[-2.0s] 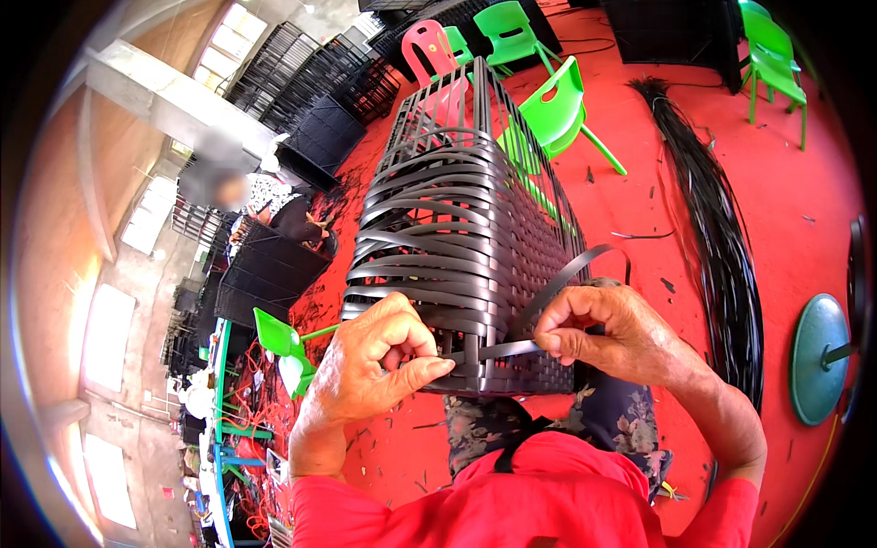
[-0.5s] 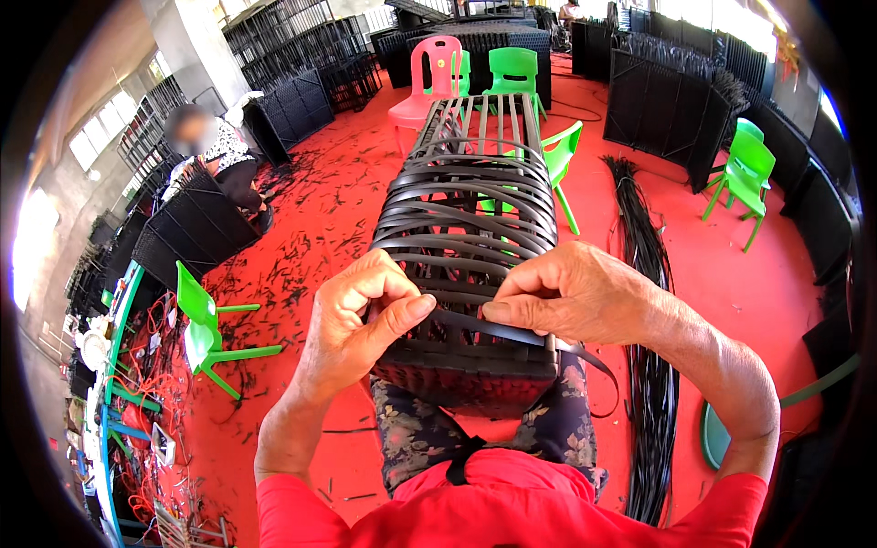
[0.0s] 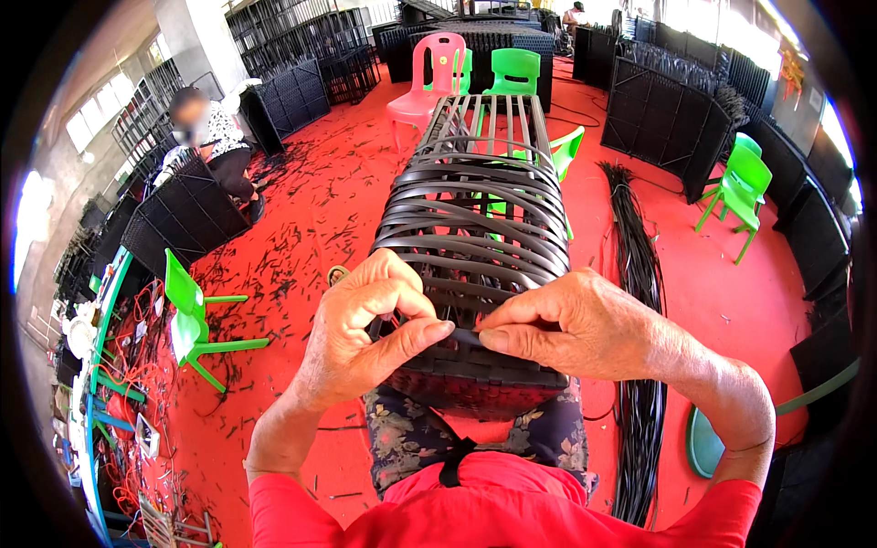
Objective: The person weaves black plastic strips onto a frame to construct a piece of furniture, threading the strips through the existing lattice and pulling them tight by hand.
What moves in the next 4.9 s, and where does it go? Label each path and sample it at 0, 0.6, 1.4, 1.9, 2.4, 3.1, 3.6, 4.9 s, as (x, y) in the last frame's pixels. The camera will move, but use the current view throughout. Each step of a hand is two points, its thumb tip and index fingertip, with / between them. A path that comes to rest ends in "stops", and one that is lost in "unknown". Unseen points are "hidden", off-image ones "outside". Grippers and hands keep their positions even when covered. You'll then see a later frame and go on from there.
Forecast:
black woven furniture frame: (474, 247) (477, 246) (459, 255) (464, 238) (453, 235) (453, 238) (465, 239) (475, 246)
black plastic weaving strip: (466, 336) (511, 303) (427, 326) (482, 321) (456, 310) (429, 311) (419, 308) (441, 318)
left hand: (449, 331)/(424, 322) (491, 335)/(495, 308) (400, 312)/(398, 310) (434, 324)/(444, 305) (436, 321)/(433, 309) (391, 327)/(393, 306) (394, 313)/(405, 297) (393, 326)/(406, 348)
right hand: (498, 328)/(499, 328) (548, 320)/(567, 327) (462, 323)/(460, 315) (508, 318)/(534, 319) (480, 308)/(487, 300) (447, 314)/(471, 317) (433, 300)/(453, 302) (550, 364)/(534, 328)

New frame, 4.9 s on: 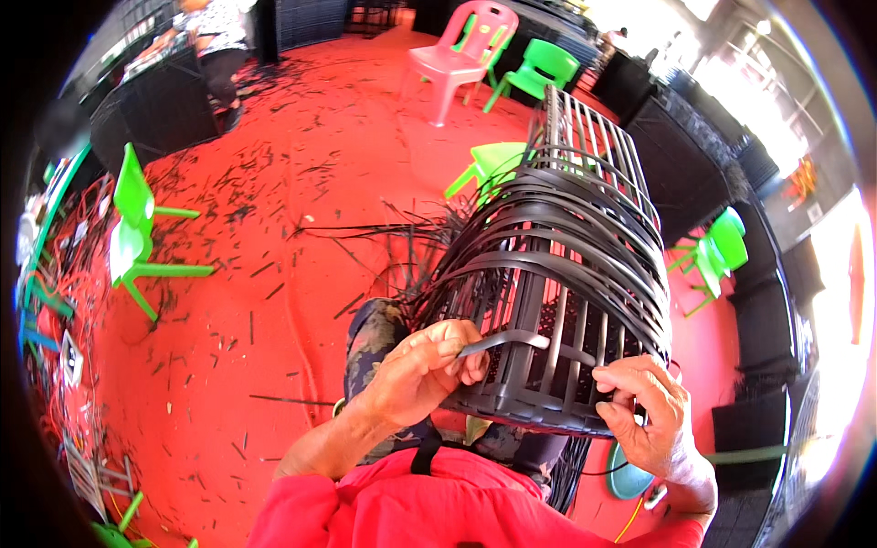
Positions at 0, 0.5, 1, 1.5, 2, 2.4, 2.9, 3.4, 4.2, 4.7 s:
black woven furniture frame: (562, 267) (635, 300) (650, 309) (652, 306) (653, 311) (661, 317) (665, 317) (687, 326) (672, 318) (666, 319)
black plastic weaving strip: (510, 337) (636, 375) (653, 388) (657, 388) (656, 384) (656, 396) (653, 402) (656, 388) (682, 390) (679, 390)
left hand: (450, 335)/(454, 360) (595, 370)/(577, 393) (625, 386)/(608, 406) (628, 377)/(617, 398) (627, 380)/(608, 398) (628, 396)/(616, 413) (625, 403)/(609, 417) (646, 375)/(632, 392) (642, 382)/(678, 365) (645, 383)/(676, 366)
right hand: (602, 401)/(603, 368) (677, 390)/(679, 382) (686, 394)/(689, 388) (694, 388)/(689, 383) (693, 384)/(688, 378) (692, 387)/(689, 380) (690, 394)/(688, 386) (673, 396)/(672, 376) (696, 394)/(704, 377) (694, 395)/(706, 389)

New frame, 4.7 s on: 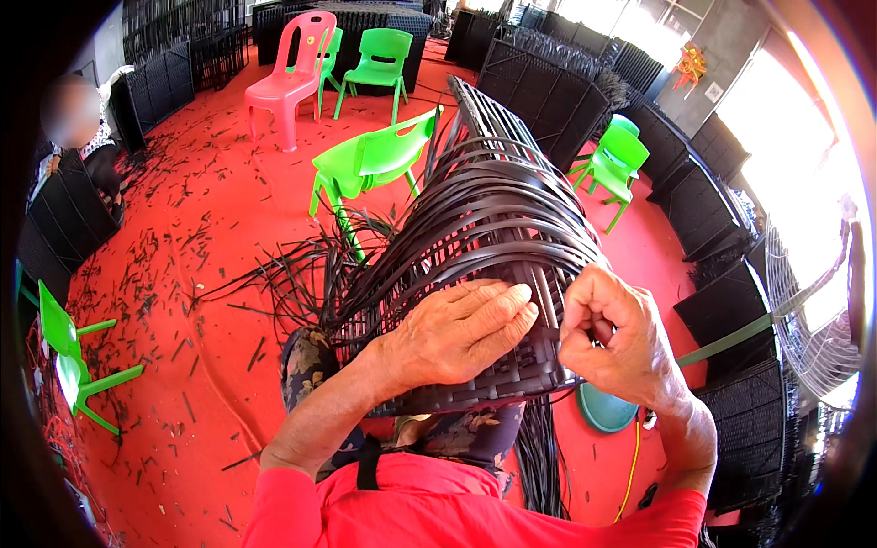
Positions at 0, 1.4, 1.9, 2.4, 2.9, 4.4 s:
black woven furniture frame: (482, 253) (454, 278) (447, 286) (451, 281) (440, 282) (445, 287)
black plastic weaving strip: (545, 334) (501, 354) (474, 361) (493, 345) (484, 360) (473, 351)
left hand: (500, 339)/(530, 305) (466, 366)/(463, 379) (462, 344)/(482, 348) (496, 344)/(511, 341) (456, 366)/(457, 378) (464, 356)/(481, 346)
right hand: (572, 333)/(582, 321) (546, 325)/(540, 311) (505, 357)/(499, 349) (520, 341)/(510, 327) (505, 327)/(496, 310) (484, 346)/(468, 327)

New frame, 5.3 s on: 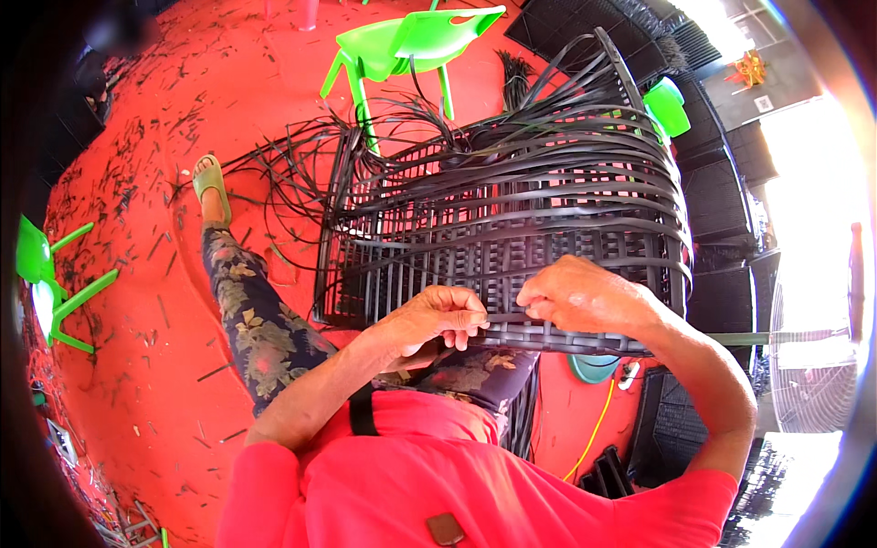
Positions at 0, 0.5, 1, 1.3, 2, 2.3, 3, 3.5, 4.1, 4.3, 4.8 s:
black woven furniture frame: (514, 219) (505, 225) (503, 219) (503, 214) (479, 221) (478, 223) (469, 223) (461, 219) (447, 221) stops
black plastic weaving strip: (504, 318) (533, 303) (527, 289) (523, 288) (473, 305) (434, 301) (457, 287) (411, 300) (413, 283) (416, 282) (418, 292)
left hand: (481, 313)/(480, 323) (520, 309)/(528, 297) (511, 302)/(532, 280) (510, 300)/(531, 279) (445, 303)/(445, 313) (413, 297)/(414, 304) (447, 293)/(461, 289) (381, 295)/(377, 305) (392, 281)/(411, 281) (399, 282)/(417, 279) (406, 293)/(409, 301)
right hand: (535, 307)/(531, 301) (555, 293)/(549, 282) (555, 292)/(552, 279) (540, 288)/(538, 277) (510, 300)/(498, 281) (467, 299)/(459, 287) (473, 288)/(470, 273) (466, 254)/(472, 253) (422, 291)/(429, 275) (422, 284)/(430, 265) (432, 281)/(433, 275)

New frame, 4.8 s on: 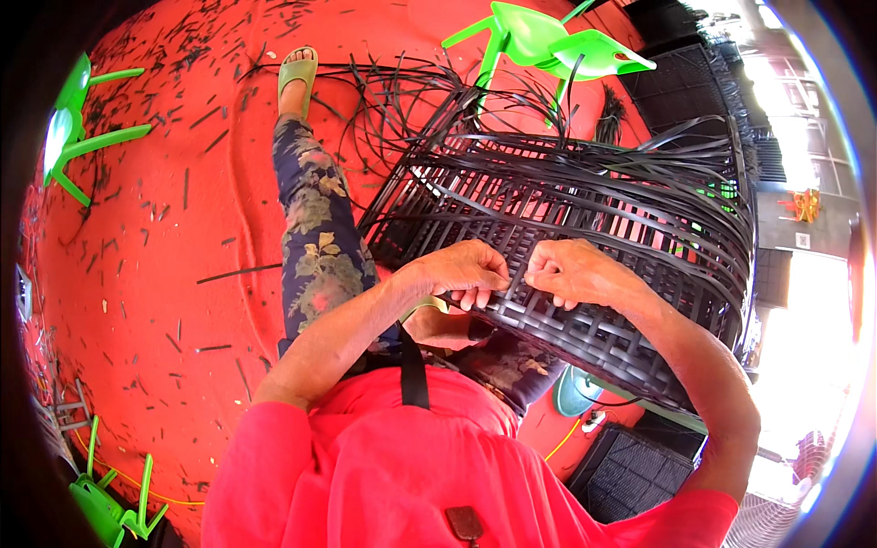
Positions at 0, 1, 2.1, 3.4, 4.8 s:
black plastic weaving strip: (517, 284) (494, 271) (492, 269) (492, 270) (466, 259)
left hand: (503, 279)/(499, 287) (477, 265)/(483, 275) (481, 259)/(487, 265) (474, 272)/(475, 273) (455, 261)/(470, 261)
right hand: (541, 281)/(539, 275) (518, 271)/(517, 268) (509, 265)/(508, 260) (512, 275)/(503, 261) (478, 258)/(486, 261)

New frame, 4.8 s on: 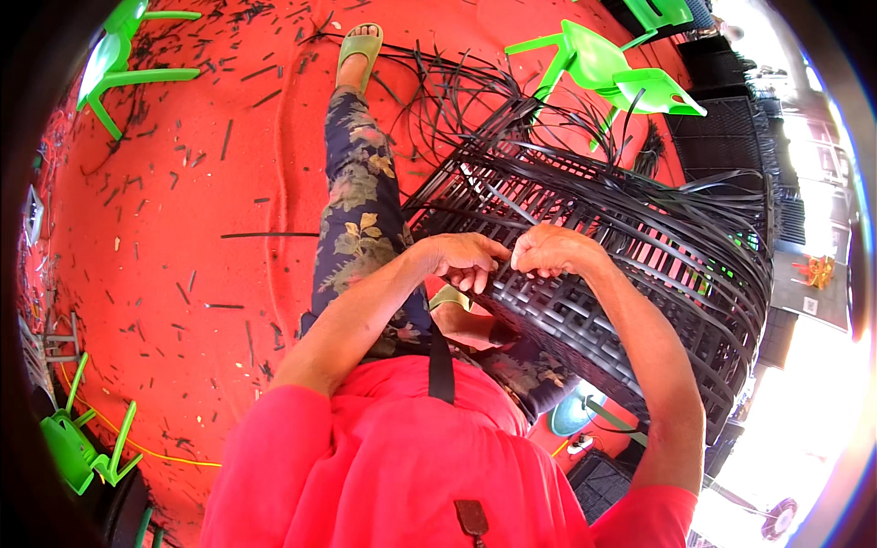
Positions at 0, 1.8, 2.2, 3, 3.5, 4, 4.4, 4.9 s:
black woven furniture frame: (596, 253) (649, 272) (595, 246) (696, 303) (668, 282) (705, 295) (729, 301) (762, 331)
black plastic weaving strip: (507, 263) (453, 254) (463, 259) (411, 217) (350, 207) (439, 209) (439, 209) hidden
left hand: (495, 263)/(508, 266) (427, 264)/(442, 245) (437, 251)/(447, 240) (375, 187)/(381, 178) (286, 186)/(296, 164) (588, 348)/(613, 299) (574, 350)/(610, 306) (675, 414)/(744, 325)
right hand: (520, 264)/(526, 268) (678, 429)/(726, 411) unknown

